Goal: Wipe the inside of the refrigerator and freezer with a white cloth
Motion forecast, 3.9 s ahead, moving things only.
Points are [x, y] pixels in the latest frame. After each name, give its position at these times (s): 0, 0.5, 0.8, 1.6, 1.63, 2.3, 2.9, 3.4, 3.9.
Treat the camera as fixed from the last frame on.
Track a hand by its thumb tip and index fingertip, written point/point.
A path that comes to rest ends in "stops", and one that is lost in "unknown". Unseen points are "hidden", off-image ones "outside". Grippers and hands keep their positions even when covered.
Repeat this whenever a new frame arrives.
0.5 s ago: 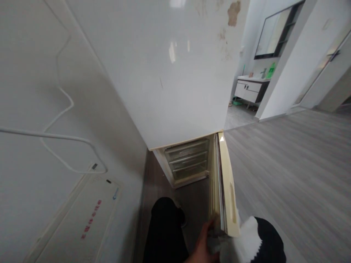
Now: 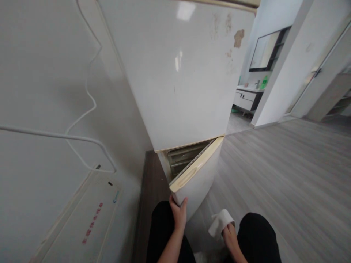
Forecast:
white cloth: [221, 222] [219, 225] [217, 223] [213, 219] [213, 218] [213, 190] [207, 214] [232, 212] [227, 212]
small white freezer door with cream trim: [199, 178] [192, 168] stops
left hand: [184, 198]/[173, 194] [172, 164]/[158, 165] [174, 169]/[161, 165] [209, 233]/[216, 230] [211, 235]/[217, 232] [190, 218]/[182, 222] [208, 216]/[209, 211] [161, 142]/[148, 140] [159, 141]/[153, 144]
right hand: [222, 223]/[220, 226] [219, 222]/[217, 226] [217, 223]/[213, 220] [216, 219]/[207, 221] [218, 218]/[207, 221] [215, 181]/[211, 186] [208, 200]/[205, 203] [230, 198]/[225, 202] [225, 197]/[220, 202]

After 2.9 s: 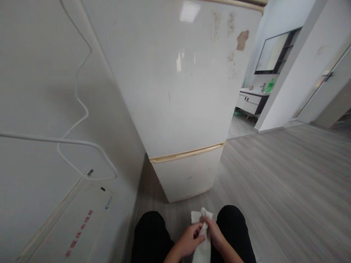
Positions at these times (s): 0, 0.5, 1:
white cloth: [202, 232] [229, 231] [224, 230]
left hand: [202, 235]/[205, 228] [156, 150]/[142, 148] [154, 149]/[147, 152]
right hand: [204, 216]/[201, 218] [229, 215]/[222, 219] [223, 212]/[217, 218]

